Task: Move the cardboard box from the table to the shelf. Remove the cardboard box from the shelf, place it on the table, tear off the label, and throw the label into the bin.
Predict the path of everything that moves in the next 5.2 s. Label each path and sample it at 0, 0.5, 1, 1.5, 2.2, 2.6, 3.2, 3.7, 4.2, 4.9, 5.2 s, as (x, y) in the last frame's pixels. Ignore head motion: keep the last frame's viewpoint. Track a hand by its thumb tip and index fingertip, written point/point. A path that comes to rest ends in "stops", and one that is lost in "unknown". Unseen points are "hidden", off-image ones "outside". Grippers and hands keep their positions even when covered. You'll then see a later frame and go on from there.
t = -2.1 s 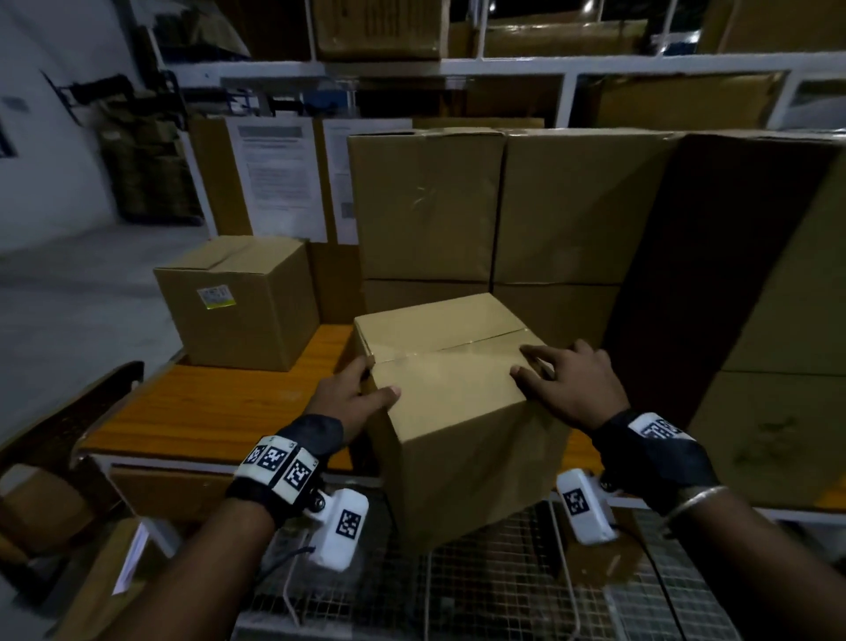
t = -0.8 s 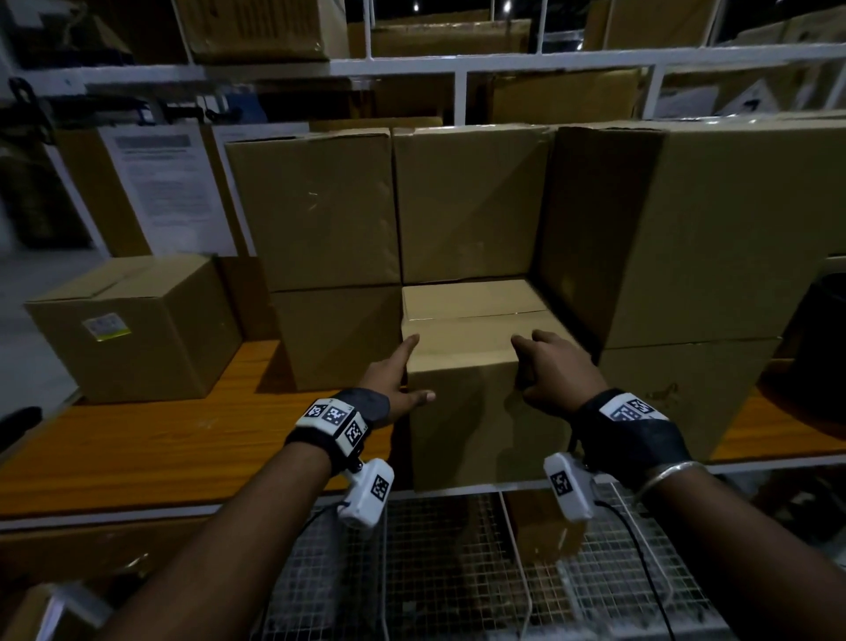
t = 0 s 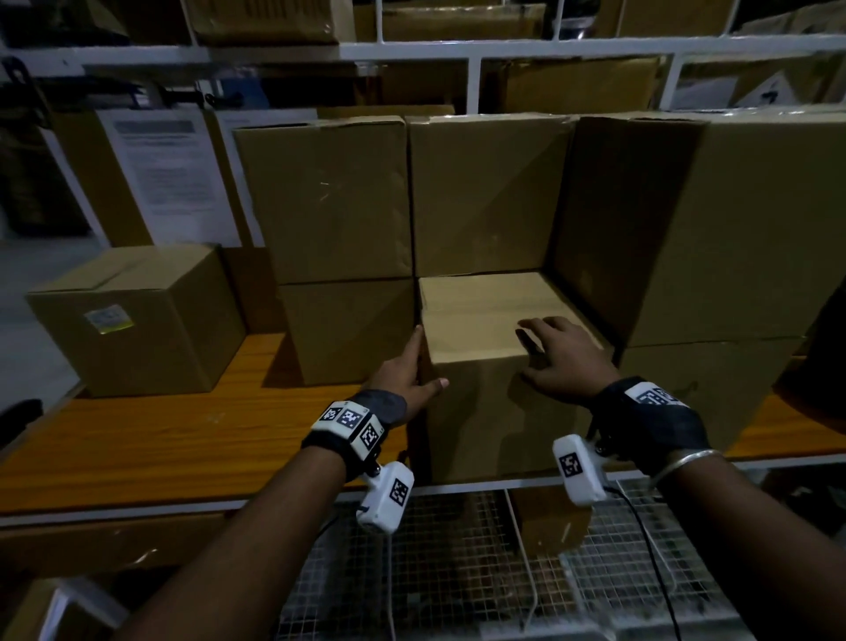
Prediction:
plain cardboard box: (509, 373) (463, 376) stops
cardboard box with taped top flaps: (141, 320) (141, 320) (141, 320) (141, 320) (138, 313) (133, 329) (136, 365) (178, 384) (180, 381) (195, 378) (193, 380)
left hand: (443, 377)/(415, 322) (271, 359)/(264, 323) (113, 354)/(110, 337) (98, 331)/(82, 319) (93, 308)/(37, 279) (77, 326)/(44, 295) (63, 365)/(37, 335) (97, 384)/(75, 363) (137, 396)/(144, 329) (152, 405)/(180, 331) (151, 405)/(179, 329)
right hand: (516, 369)/(519, 322) (337, 325)/(357, 311) (176, 337)/(193, 331) (155, 305)/(165, 277) (150, 304)/(164, 274) (131, 315)/(152, 285) (146, 357)/(161, 316) (202, 373)/(212, 329) (186, 385)/(180, 370) (194, 399)/(183, 382) (194, 400)/(184, 382)

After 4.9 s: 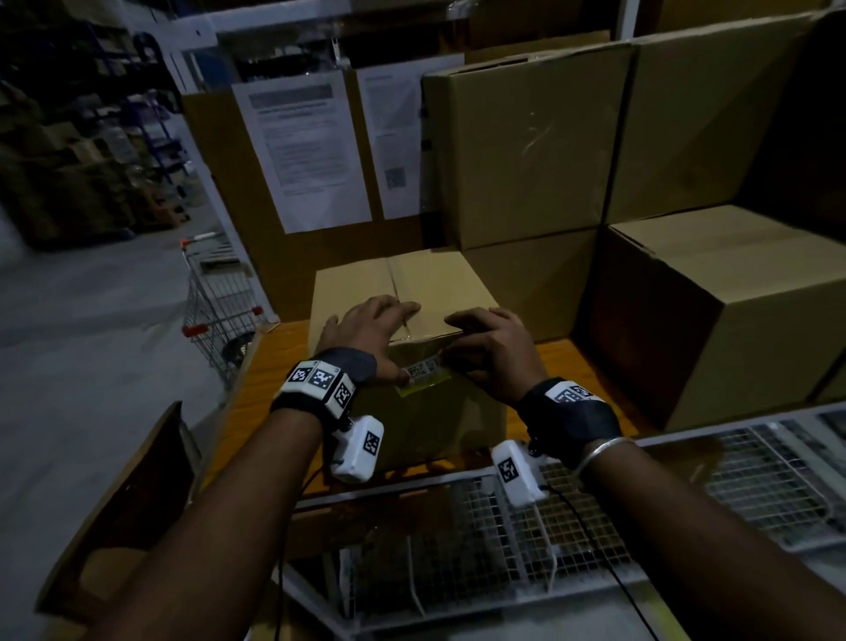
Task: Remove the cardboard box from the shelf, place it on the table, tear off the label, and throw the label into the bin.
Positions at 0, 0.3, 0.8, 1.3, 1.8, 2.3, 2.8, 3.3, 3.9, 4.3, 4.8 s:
white and yellow barcode label: (423, 374) (423, 374) (423, 374) (423, 374) (423, 374) (443, 361) (445, 361) (443, 360) (441, 362) stops
right hand: (456, 372)/(445, 355) (452, 373)/(443, 356) (458, 368)/(454, 358) (455, 387)/(454, 368) (461, 373)/(469, 361) (448, 376)/(452, 385) (447, 376)/(451, 381) (449, 381)/(453, 375) (438, 368)/(444, 371) (431, 373)/(433, 375) (429, 382)/(430, 381)

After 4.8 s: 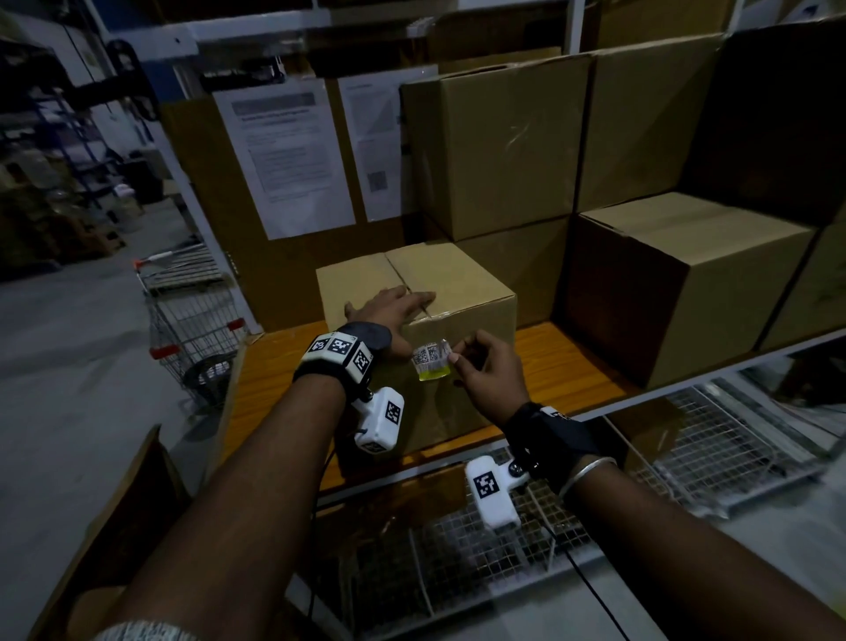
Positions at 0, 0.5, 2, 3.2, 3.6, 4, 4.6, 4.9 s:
white and yellow barcode label: (432, 359) (439, 370) (558, 396) outside outside outside outside outside
left hand: (415, 357)/(432, 296) (423, 330)/(426, 293) (555, 393)/(546, 359) outside outside outside outside outside
right hand: (450, 356)/(454, 354) (455, 354)/(459, 353) (574, 397)/(580, 383) outside outside outside outside outside

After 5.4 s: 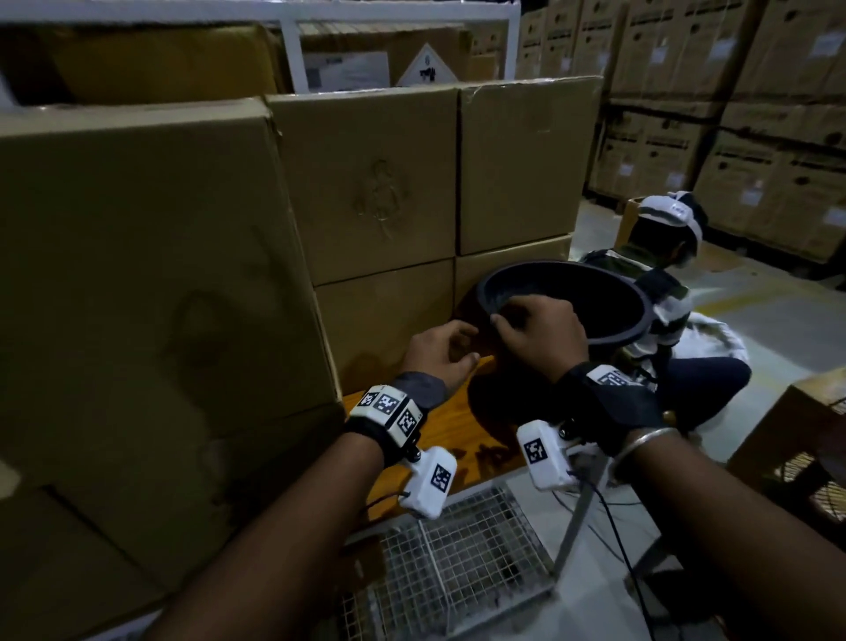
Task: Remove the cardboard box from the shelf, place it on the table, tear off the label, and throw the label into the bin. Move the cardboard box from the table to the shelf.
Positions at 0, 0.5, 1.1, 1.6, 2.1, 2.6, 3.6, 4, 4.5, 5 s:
left hand: (477, 357)/(474, 336) (345, 456)/(350, 440) outside outside outside outside outside unknown
right hand: (490, 317)/(495, 316) (329, 398)/(340, 408) outside outside outside outside outside unknown

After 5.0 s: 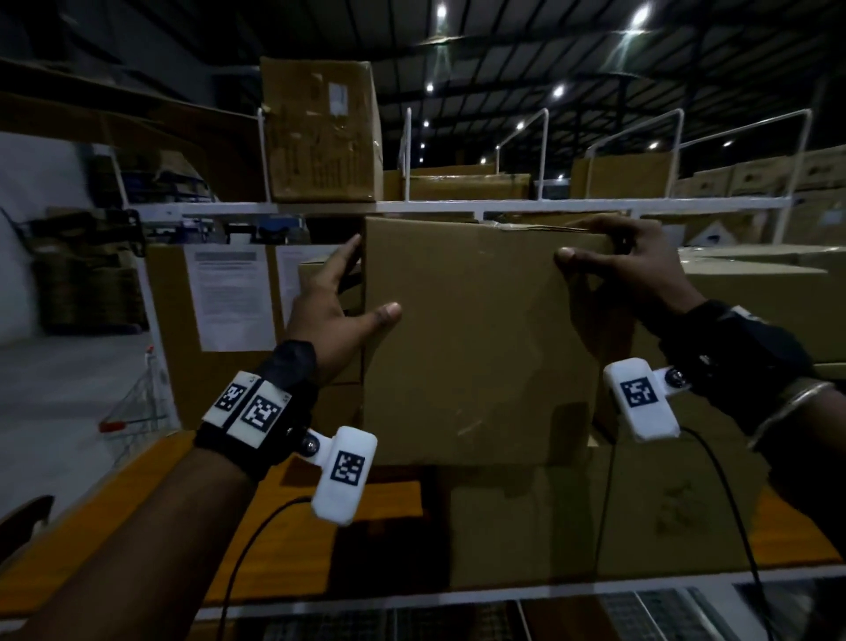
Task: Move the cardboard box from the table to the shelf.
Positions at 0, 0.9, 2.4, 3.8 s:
cardboard box with taped top flaps: (478, 344) (530, 360) (526, 353) (540, 351)
left hand: (397, 306)/(361, 232) (473, 416)/(450, 380) (472, 438)/(441, 405) (477, 465)/(455, 446)
right hand: (561, 253)/(572, 225) (602, 335)/(614, 272) (608, 413)/(623, 302) (588, 438)/(636, 408)

